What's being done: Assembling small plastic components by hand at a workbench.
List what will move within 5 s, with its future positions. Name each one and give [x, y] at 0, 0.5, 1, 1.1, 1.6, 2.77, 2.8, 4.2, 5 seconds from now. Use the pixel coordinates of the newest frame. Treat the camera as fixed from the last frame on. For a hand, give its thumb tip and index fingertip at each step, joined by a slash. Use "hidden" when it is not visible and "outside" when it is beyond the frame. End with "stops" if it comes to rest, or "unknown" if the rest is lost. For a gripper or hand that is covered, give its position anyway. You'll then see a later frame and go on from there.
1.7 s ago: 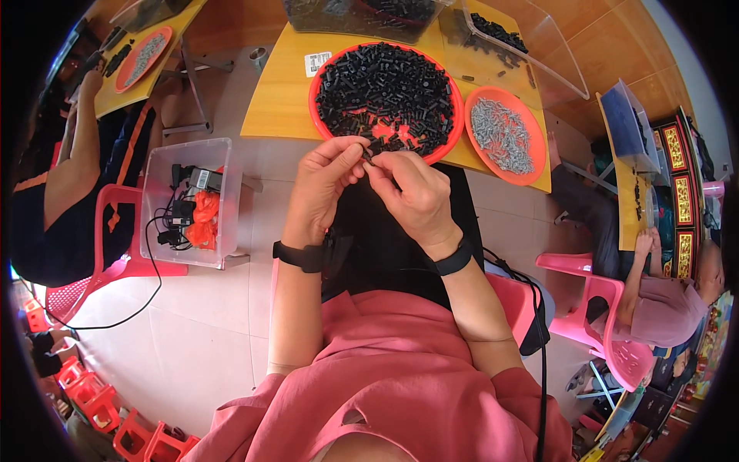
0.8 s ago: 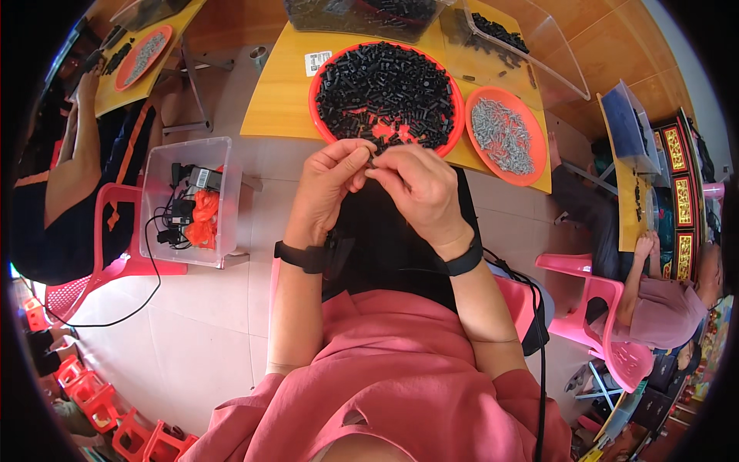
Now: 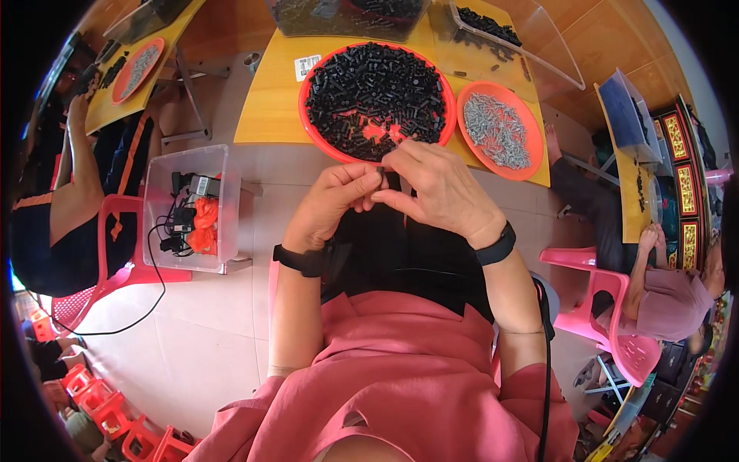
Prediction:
small black plastic component: [382, 172] [392, 195] hidden hidden hidden hidden hidden hidden hidden
small black plastic component: hidden hidden hidden hidden hidden [366, 126] [367, 127] [376, 133] [361, 148]
left hand: [377, 174]/[383, 187] [381, 177]/[388, 202] [338, 145]/[375, 157] [291, 185]/[360, 173] [171, 371]/[214, 311] [258, 131]/[284, 104] [299, 124]/[313, 107] [358, 140]/[366, 132] [352, 139]/[357, 132]
right hand: [385, 195]/[396, 172] [390, 203]/[405, 191] [446, 103]/[457, 112] [492, 48]/[486, 56] [445, 112]/[446, 116] [377, 137]/[383, 128] [378, 138]/[384, 128] [400, 135]/[401, 128] [375, 148]/[374, 118]

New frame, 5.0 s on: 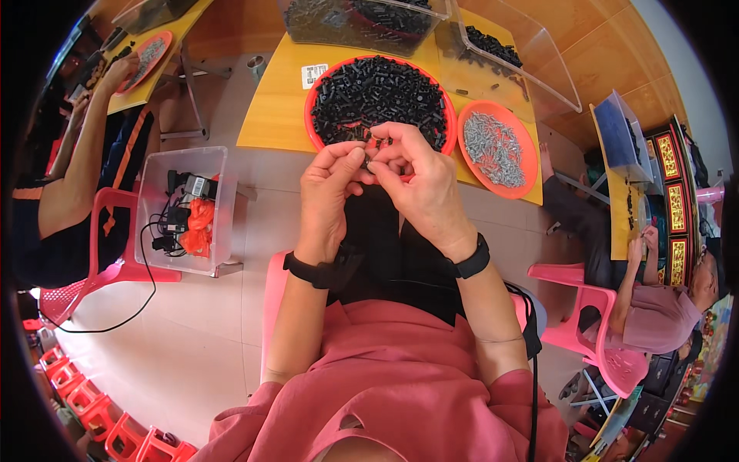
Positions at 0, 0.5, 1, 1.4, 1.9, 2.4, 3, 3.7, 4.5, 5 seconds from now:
small black plastic component: [366, 161] [378, 156] [373, 159] [357, 140] [344, 146] [343, 146] [361, 156] [369, 161] [395, 173] [407, 196]
left hand: [357, 151]/[361, 144] [363, 154]/[370, 144] [361, 157]/[363, 146] [343, 146]/[349, 132] [328, 146]/[336, 137] [331, 143]/[341, 129] [349, 150]/[357, 133] [359, 154]/[362, 138] [383, 166]/[392, 162] [399, 182]/[407, 199]
right hand: [380, 162]/[382, 132] [394, 155]/[397, 121] [389, 161]/[382, 138] [371, 149]/[372, 137] [394, 138]/[388, 134] [380, 146]/[383, 141] [370, 167]/[382, 140] [372, 169]/[405, 141] [390, 193]/[395, 164] [398, 207]/[422, 192]

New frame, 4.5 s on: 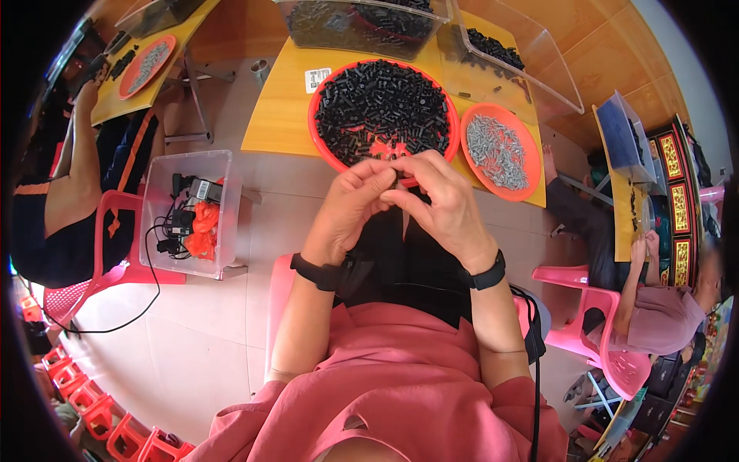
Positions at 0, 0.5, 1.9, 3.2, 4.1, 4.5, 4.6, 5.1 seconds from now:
small black plastic component: [398, 176] [410, 199] hidden hidden hidden hidden hidden hidden
left hand: [387, 169]/[395, 166] [402, 185]/[410, 202] [296, 144]/[314, 140] [360, 153]/[363, 146] [345, 149]/[353, 143] [346, 148]/[352, 143] [345, 148]/[352, 143] [359, 153]/[366, 143]
right hand: [393, 196]/[397, 167] [401, 210]/[425, 194] [436, 116]/[442, 119] [383, 149]/[382, 157] [401, 148]/[399, 148] [394, 151]/[395, 151] stops

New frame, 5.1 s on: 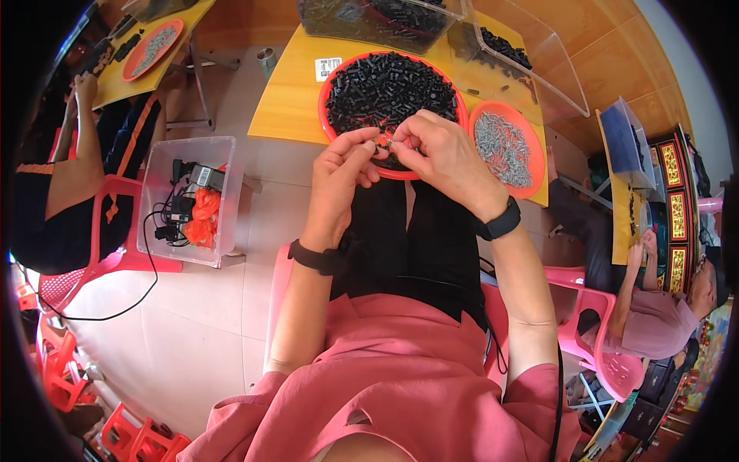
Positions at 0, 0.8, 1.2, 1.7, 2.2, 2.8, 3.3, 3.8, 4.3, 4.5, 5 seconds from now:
small black plastic component: [379, 144] [370, 140] [337, 132] [340, 134] [362, 150] [370, 153] [377, 145] [382, 153] [386, 158] [390, 159] [395, 161]
left hand: [368, 143]/[375, 133] [360, 137]/[369, 129] [322, 130]/[333, 121] [327, 131]/[336, 124] [349, 138]/[363, 133] [358, 142]/[372, 141] [362, 138]/[372, 136] [368, 141]/[371, 138] [371, 144]/[374, 141] [377, 146]/[378, 142] [385, 150]/[385, 144]
right hand: [400, 147]/[407, 141] [390, 139]/[400, 138] [418, 139]/[419, 137] [393, 147]/[391, 144] [382, 147]/[385, 137] [383, 147]/[380, 137] [390, 153]/[393, 144] [395, 162]/[398, 153] [395, 169]/[401, 160] [396, 171]/[402, 163] [399, 172]/[405, 167]

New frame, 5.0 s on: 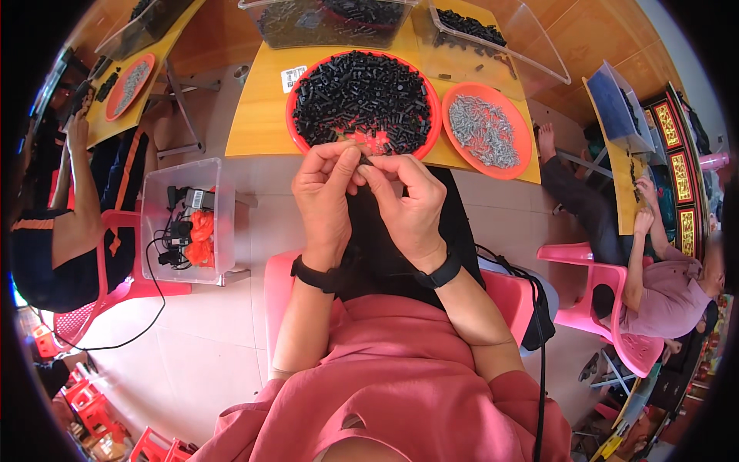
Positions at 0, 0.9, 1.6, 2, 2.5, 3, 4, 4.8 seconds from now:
small black plastic component: [364, 159] [405, 184] [415, 191] hidden hidden hidden hidden hidden
small black plastic component: hidden hidden hidden hidden hidden hidden [318, 144] [334, 141]
left hand: [352, 150]/[351, 144] [395, 176]/[404, 195] [390, 162]/[412, 198] [329, 142]/[365, 166] [291, 143]/[309, 147] [300, 143]/[313, 146] [307, 142]/[316, 137] [323, 143]/[333, 137]
right hand: [369, 170]/[375, 164] [396, 203]/[417, 184] [409, 198]/[427, 193] [456, 62]/[467, 70] [360, 151]/[367, 145] [363, 150]/[366, 147] [360, 142]/[365, 139] [340, 148]/[344, 140]

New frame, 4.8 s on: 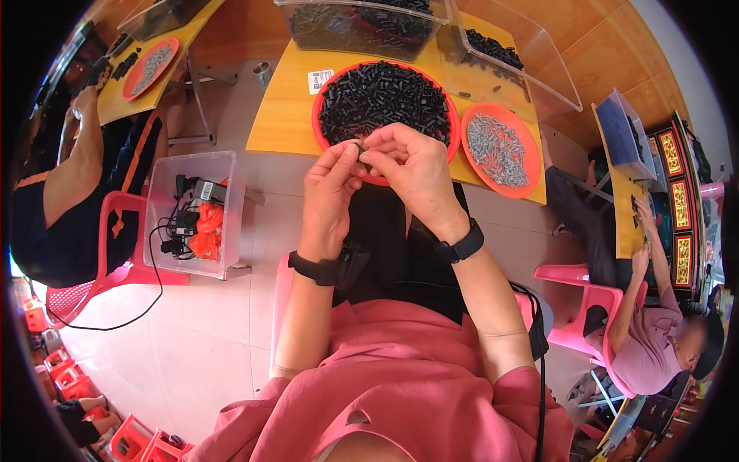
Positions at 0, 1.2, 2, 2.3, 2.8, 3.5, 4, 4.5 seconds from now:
small black plastic component: [360, 147] [340, 144] [368, 151] [371, 155] [374, 157] [376, 160] [378, 161] [390, 174]
left hand: [349, 147]/[358, 142] [326, 145]/[335, 140] [350, 148]/[362, 146] [356, 148]/[365, 147] [358, 150]/[367, 148] [365, 151]/[371, 151] [366, 153]/[374, 154] [381, 169]/[388, 180]
right hand: [367, 155]/[371, 147] [369, 146]/[371, 137] [374, 162]/[379, 154] [378, 165]/[386, 161] [381, 167]/[391, 162] [383, 169]/[393, 168] [382, 172]/[393, 174] [388, 188]/[399, 165]

